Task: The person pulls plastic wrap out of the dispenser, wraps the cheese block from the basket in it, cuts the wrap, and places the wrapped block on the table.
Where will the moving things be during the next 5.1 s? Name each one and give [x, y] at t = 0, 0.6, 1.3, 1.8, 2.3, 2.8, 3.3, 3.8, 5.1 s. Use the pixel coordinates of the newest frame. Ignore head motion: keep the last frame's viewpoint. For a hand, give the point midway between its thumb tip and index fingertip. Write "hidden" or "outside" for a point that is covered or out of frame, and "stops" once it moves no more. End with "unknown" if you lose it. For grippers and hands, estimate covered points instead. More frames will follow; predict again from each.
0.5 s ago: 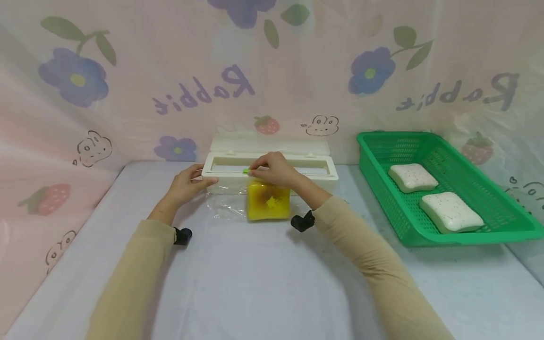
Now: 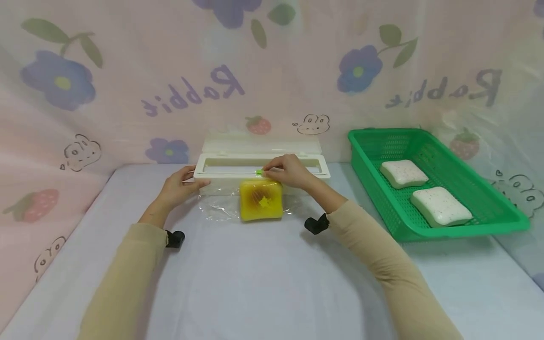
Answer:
yellow cheese block in plastic wrap: [261, 201] [261, 201] [261, 201] [261, 201] [261, 201] [261, 201] [261, 201] [258, 200] [266, 216]
small green slide cutter: [259, 172] [265, 173] [295, 173] [310, 174] [325, 174] stops
right hand: [265, 173] [271, 173] [301, 174] unknown

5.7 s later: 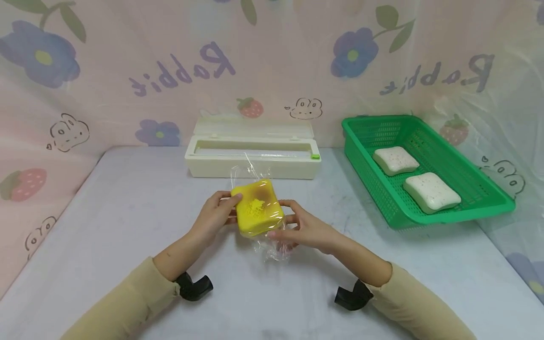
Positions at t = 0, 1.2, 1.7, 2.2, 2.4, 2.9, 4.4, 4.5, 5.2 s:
yellow cheese block in plastic wrap: [258, 208] [256, 216] [255, 217] [254, 217] [254, 217] [256, 219] [255, 215] [255, 215] [257, 220]
left hand: [239, 197] [245, 197] [250, 197] [248, 190] [246, 200] [249, 213] [250, 219] [251, 222] [248, 226]
right hand: [274, 219] [263, 196] [259, 197] [265, 186] [268, 192] [267, 213] [261, 222] [262, 224] [267, 221]

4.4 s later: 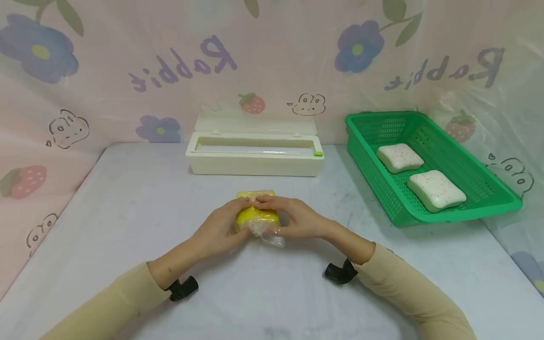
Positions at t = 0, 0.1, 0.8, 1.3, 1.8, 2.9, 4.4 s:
yellow cheese block in plastic wrap: [257, 213] [257, 213] [259, 218] [260, 219] [259, 219] [252, 208] [209, 188]
left hand: [252, 218] [252, 220] [250, 224] [256, 226] [263, 238] [250, 221] [192, 187]
right hand: [263, 220] [264, 223] [270, 220] [272, 219] [271, 222] [266, 198] [234, 187]

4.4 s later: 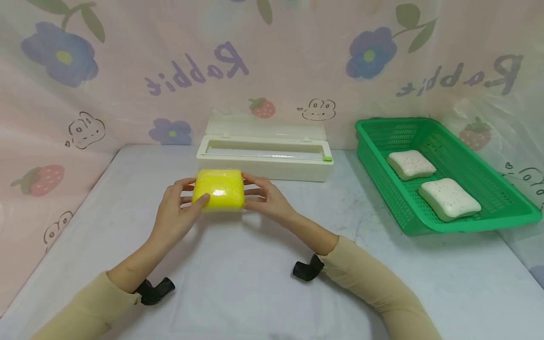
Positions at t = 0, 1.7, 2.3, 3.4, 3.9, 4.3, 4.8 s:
yellow cheese block in plastic wrap: [219, 190] [109, 182] [116, 184] [110, 191] stops
left hand: [203, 188] [94, 186] [106, 179] [202, 159] [212, 156] [216, 153] [217, 156]
right hand: [244, 190] [139, 190] [169, 191] [252, 176] [284, 165] [308, 156] [314, 161]

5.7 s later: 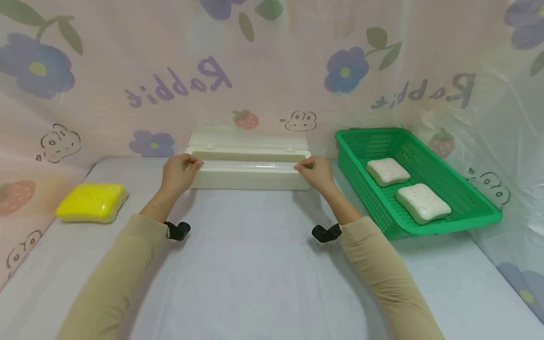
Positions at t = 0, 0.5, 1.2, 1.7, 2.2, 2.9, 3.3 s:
clear plastic wrap sheet: [249, 165] [249, 161] [249, 154] [250, 148] [251, 141] [253, 131] hidden
left hand: [200, 162] [195, 157] [188, 142] [184, 130] [179, 114] [166, 93] unknown
right hand: [300, 166] [302, 159] [308, 143] [313, 133] [320, 122] [332, 102] unknown

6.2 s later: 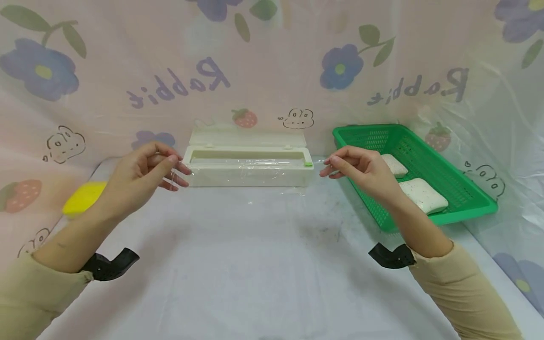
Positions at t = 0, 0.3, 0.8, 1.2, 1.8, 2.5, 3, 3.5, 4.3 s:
clear plastic wrap sheet: [252, 169] [252, 181] [252, 198] [251, 217] [253, 221] [254, 226] stops
left hand: [180, 162] [191, 185] [200, 217] [201, 243] [197, 277] [193, 288] [189, 244] [192, 240] [195, 247]
right hand: [332, 165] [323, 184] [311, 207] [308, 235] [319, 250] [332, 275] [330, 249] [358, 206] [415, 183]

